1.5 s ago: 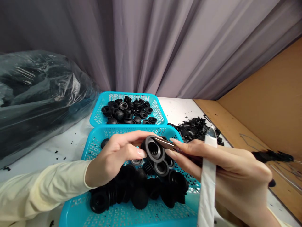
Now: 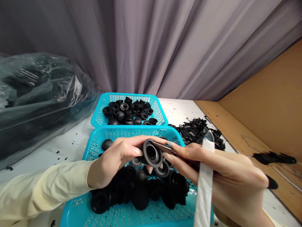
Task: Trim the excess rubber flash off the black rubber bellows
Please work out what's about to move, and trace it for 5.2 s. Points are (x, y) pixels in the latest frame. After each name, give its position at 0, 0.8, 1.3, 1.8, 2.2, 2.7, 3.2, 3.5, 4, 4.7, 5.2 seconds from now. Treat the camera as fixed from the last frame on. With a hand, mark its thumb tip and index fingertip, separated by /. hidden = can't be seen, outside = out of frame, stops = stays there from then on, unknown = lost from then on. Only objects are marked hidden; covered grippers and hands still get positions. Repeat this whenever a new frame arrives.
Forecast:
thread snips with white wrapped strip: (171, 150) (169, 153) (169, 156) (189, 140) (191, 139) (181, 145) (191, 133) (192, 139) (200, 149) (190, 165) (180, 143)
black rubber bellows: (152, 153) (151, 158) (150, 165) (153, 154) (159, 151) (152, 153) (161, 169) stops
black rubber bellows: hidden hidden hidden hidden hidden hidden hidden (148, 148) (147, 148) (149, 153) (157, 163)
left hand: (146, 151)/(172, 144) (143, 149)/(174, 149) (143, 154)/(171, 166) (146, 145)/(174, 147) (159, 164)/(170, 139) (157, 171)/(157, 131) (135, 152)/(154, 145) (146, 154)/(155, 133) (147, 156)/(155, 132) (145, 163)/(162, 138) (153, 157)/(159, 147)
right hand: (172, 152)/(174, 155) (170, 158)/(170, 158) (168, 162)/(165, 159) (183, 149)/(185, 147) (187, 149)/(186, 146) (175, 149)/(177, 151) (174, 139)/(176, 139) (172, 145)/(176, 152) (178, 154)/(175, 166) (167, 172)/(189, 190) (163, 148)/(168, 156)

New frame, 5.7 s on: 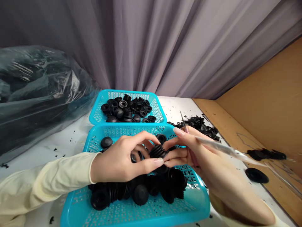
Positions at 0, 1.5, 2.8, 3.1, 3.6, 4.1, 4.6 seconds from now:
thread snips with white wrapped strip: (186, 129) (207, 127) (195, 122) (176, 139) (177, 137) (187, 135) (183, 139)
black rubber bellows: (159, 155) (161, 145) (155, 146) (153, 147) (159, 148) (157, 141) (158, 142)
left hand: (162, 162)/(160, 148) (155, 143)/(158, 138) (161, 160)/(148, 139) (160, 160)/(154, 139) (156, 151)/(156, 140) (157, 149)/(160, 136) (157, 151)/(164, 136)
right hand: (171, 130)/(174, 140) (189, 121)/(191, 132) (182, 124)/(180, 140) (158, 148)/(173, 152) (158, 146)/(169, 149) (175, 147)/(184, 141) (176, 146)/(183, 152)

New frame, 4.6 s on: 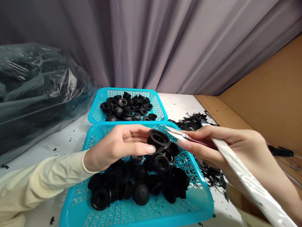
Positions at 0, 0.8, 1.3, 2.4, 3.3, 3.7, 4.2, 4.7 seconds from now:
thread snips with white wrapped strip: (185, 137) (180, 139) (178, 139) (175, 141) (173, 142) (171, 144) (170, 147) (167, 152)
black rubber bellows: (159, 141) (158, 142) (157, 141) (154, 142) (153, 144) (152, 147) (150, 150) (147, 158)
left hand: (157, 150)/(165, 135) (155, 152)/(165, 135) (154, 151)/(168, 133) (150, 149)/(168, 135) (145, 146)/(164, 135) (143, 146)/(164, 142) (141, 149)/(165, 149) (136, 152)/(166, 157)
right hand: (178, 144)/(185, 150) (175, 146)/(177, 145) (172, 148)/(175, 150) (169, 146)/(174, 150) (170, 147)/(174, 152) (169, 150)/(175, 157) (168, 152)/(175, 160) (165, 158)/(170, 162)

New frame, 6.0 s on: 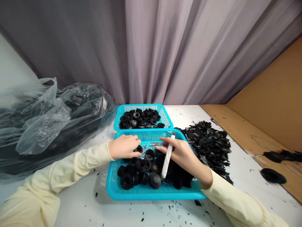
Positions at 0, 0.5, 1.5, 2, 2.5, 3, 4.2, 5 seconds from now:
thread snips with white wrapped strip: (163, 144) (160, 159) (166, 146) (161, 151) (165, 138) (157, 142) (166, 143) (157, 144)
black rubber bellows: (138, 150) (139, 145) (152, 143) (149, 144) (150, 141) (151, 149) (152, 142) (146, 146)
left hand: (140, 153)/(137, 147) (142, 151)/(141, 143) (156, 148)/(158, 141) (151, 147)/(159, 140) (153, 146)/(157, 136) (154, 154)/(158, 143) (155, 144)/(162, 137) (151, 145)/(160, 142)
right hand: (157, 145)/(157, 141) (154, 151)/(156, 151) (162, 148)/(161, 142) (160, 156)/(155, 148) (165, 141)/(163, 136) (158, 146)/(155, 136) (159, 146)/(158, 134) (154, 147)/(156, 143)

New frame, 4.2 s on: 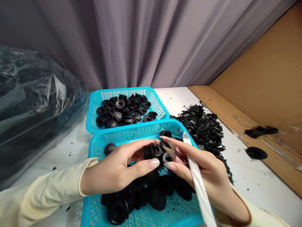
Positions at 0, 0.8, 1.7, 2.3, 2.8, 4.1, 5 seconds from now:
thread snips with white wrapped strip: (175, 154) (162, 160) (156, 160) (156, 160) (155, 159) (159, 161) (161, 161)
black rubber bellows: (150, 152) (140, 158) (139, 159) (139, 159) (139, 158) (140, 160) (141, 161)
left hand: (159, 161)/(164, 143) (149, 159)/(163, 150) (146, 159)/(158, 142) (147, 159)/(160, 147) stops
right hand: (164, 161)/(159, 139) (159, 168)/(159, 157) (156, 166)/(155, 157) (156, 166)/(157, 158) (157, 165)/(157, 157) (162, 163)/(157, 155) (164, 165)/(156, 154)

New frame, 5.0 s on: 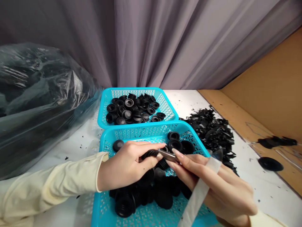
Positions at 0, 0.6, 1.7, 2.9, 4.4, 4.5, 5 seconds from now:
thread snips with white wrapped strip: (174, 158) (185, 145) (189, 147) (195, 146) (188, 143) stops
black rubber bellows: (151, 156) (154, 153) (160, 150) (167, 152) (169, 156) stops
left hand: (158, 154)/(169, 147) (173, 168)/(167, 142) (163, 157)/(167, 142) (165, 156)/(172, 144) (166, 159)/(172, 153) (165, 159)/(171, 153) (167, 159)/(173, 150)
right hand: (176, 162)/(170, 150) (182, 146)/(179, 144) (171, 150)/(178, 156) (176, 147)/(178, 151) (175, 150)/(185, 157) (176, 152)/(184, 157) (176, 150)/(186, 159)

